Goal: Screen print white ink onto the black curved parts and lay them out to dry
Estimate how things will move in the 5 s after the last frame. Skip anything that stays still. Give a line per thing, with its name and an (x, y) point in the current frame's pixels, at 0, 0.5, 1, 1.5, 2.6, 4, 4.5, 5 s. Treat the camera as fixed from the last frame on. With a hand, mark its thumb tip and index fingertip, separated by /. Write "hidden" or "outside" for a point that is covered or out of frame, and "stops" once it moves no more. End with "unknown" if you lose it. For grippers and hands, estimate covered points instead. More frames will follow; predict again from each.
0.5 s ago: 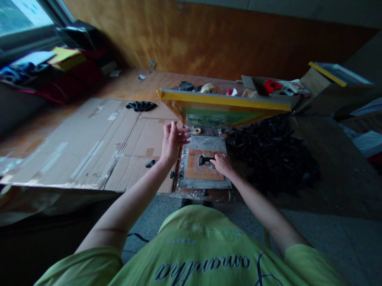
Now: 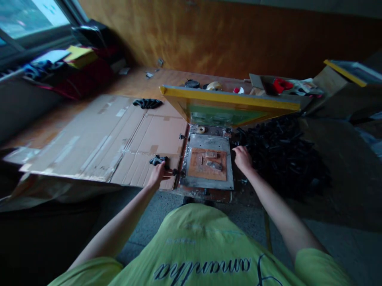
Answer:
yellow-edged printing screen frame: (222, 109) (222, 109) (225, 113) (208, 160) (209, 160) (226, 109) (226, 109) (210, 157)
black curved part: hidden (227, 153) (204, 159) hidden hidden hidden hidden (139, 165)
left hand: (166, 162)/(169, 167) (160, 163)/(157, 168) (172, 106)/(185, 111) (187, 164)/(183, 155) (185, 159)/(183, 151) unknown
right hand: (234, 156)/(228, 155) (225, 157)/(226, 151) (210, 162)/(205, 158) (217, 140)/(218, 130) (213, 138)/(214, 126) (259, 153)/(262, 155) (214, 162)/(208, 159) unknown

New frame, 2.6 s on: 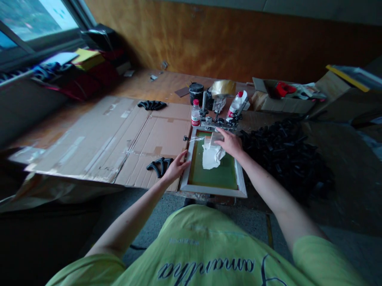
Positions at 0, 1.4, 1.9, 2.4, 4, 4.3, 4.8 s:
yellow-edged printing screen frame: (214, 162) (231, 112) (231, 112) (216, 159) (230, 121) (232, 116) (232, 116)
small clear squeegee: (216, 140) hidden hidden (221, 110) stops
black curved part: hidden hidden (211, 162) hidden (214, 162) (211, 153) (137, 172)
right hand: (218, 140)/(219, 129) (263, 156)/(266, 158) (219, 165)/(213, 161) unknown

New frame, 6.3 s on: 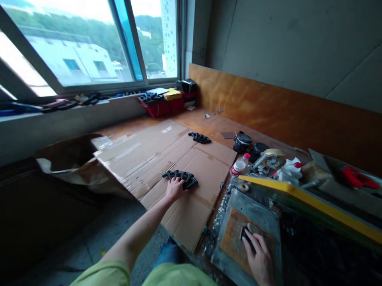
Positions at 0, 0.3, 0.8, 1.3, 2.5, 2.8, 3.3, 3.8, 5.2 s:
yellow-edged printing screen frame: (316, 218) (316, 218) (316, 218) (316, 218) (257, 232) (248, 234) (248, 233) (274, 215) (307, 188)
small clear squeegee: (287, 185) (287, 185) (287, 185) (287, 185) (273, 226) (267, 257) (271, 269) (297, 206) hidden
black curved part: (192, 183) (194, 152) (200, 145) (201, 149) stops
black curved part: (187, 180) (191, 151) (196, 143) (197, 146) stops
black curved part: (181, 176) (187, 148) (193, 141) (193, 144) stops
black curved part: (175, 174) (181, 144) (188, 139) (190, 143) stops
black curved part: (168, 175) (177, 148) (184, 140) stops
black curved part: (247, 237) (247, 235) (249, 238) (246, 234) hidden hidden hidden (255, 241) hidden
left hand: (188, 190)/(185, 183) (192, 161)/(190, 156) (197, 151)/(196, 145) (202, 162)/(198, 155) unknown
right hand: (245, 241)/(244, 232) (243, 237)/(247, 234) (241, 232)/(248, 234) (249, 237)/(246, 229) (261, 222)/(265, 213) (260, 249)/(255, 249) (254, 252)/(252, 248) (299, 234)/(296, 238) (321, 275)/(322, 269)

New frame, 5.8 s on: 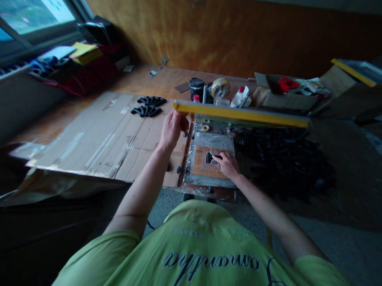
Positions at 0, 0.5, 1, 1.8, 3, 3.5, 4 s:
yellow-edged printing screen frame: (233, 117) (212, 157) (212, 158) (229, 133) (233, 105) (233, 106) hidden
small clear squeegee: hidden (216, 139) (218, 156) (221, 112) hidden hidden (216, 137)
black curved part: (211, 158) hidden hidden (214, 157) hidden hidden (161, 158)
black curved part: hidden hidden hidden hidden (237, 154) (210, 158) hidden
left hand: (176, 106)/(189, 113) (191, 163)/(188, 154) (190, 163)/(189, 156) (179, 120)/(189, 121) unknown
right hand: (220, 162)/(212, 157) (221, 142)/(223, 133) (220, 162)/(217, 163) (236, 139)/(238, 139) (235, 158)/(235, 152) (207, 167)/(210, 157) (222, 140)/(225, 127)

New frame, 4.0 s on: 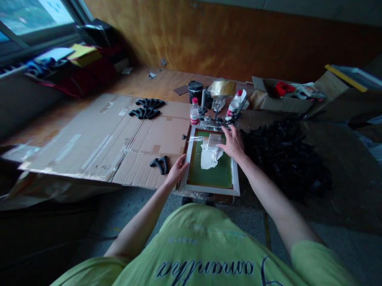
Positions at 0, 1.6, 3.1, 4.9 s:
black curved part: hidden (212, 160) hidden (155, 164)
right hand: (220, 143)/(224, 130) (218, 160)/(221, 161) (262, 153)/(258, 149) (218, 143)/(220, 134)

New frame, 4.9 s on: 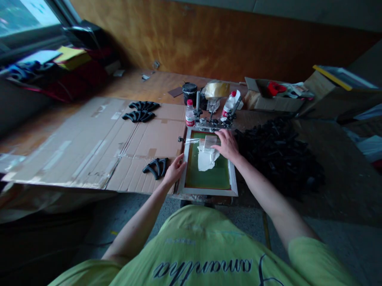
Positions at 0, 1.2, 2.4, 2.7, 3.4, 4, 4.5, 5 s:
yellow-edged printing screen frame: hidden (213, 156) (224, 110) (224, 110) (213, 160) (207, 162) (208, 162) (222, 142)
small clear squeegee: (211, 142) (213, 134) (213, 134) (213, 134) (213, 134) (210, 167) (210, 165) (215, 120)
black curved part: hidden hidden hidden (230, 154) hidden hidden hidden (209, 163)
right hand: (214, 144)/(216, 135) (229, 127)/(230, 121) (252, 160)/(251, 158) (228, 156)/(228, 153) (238, 143)/(236, 139) (214, 167)/(211, 169) (209, 166)/(208, 165) (236, 136)/(236, 136)

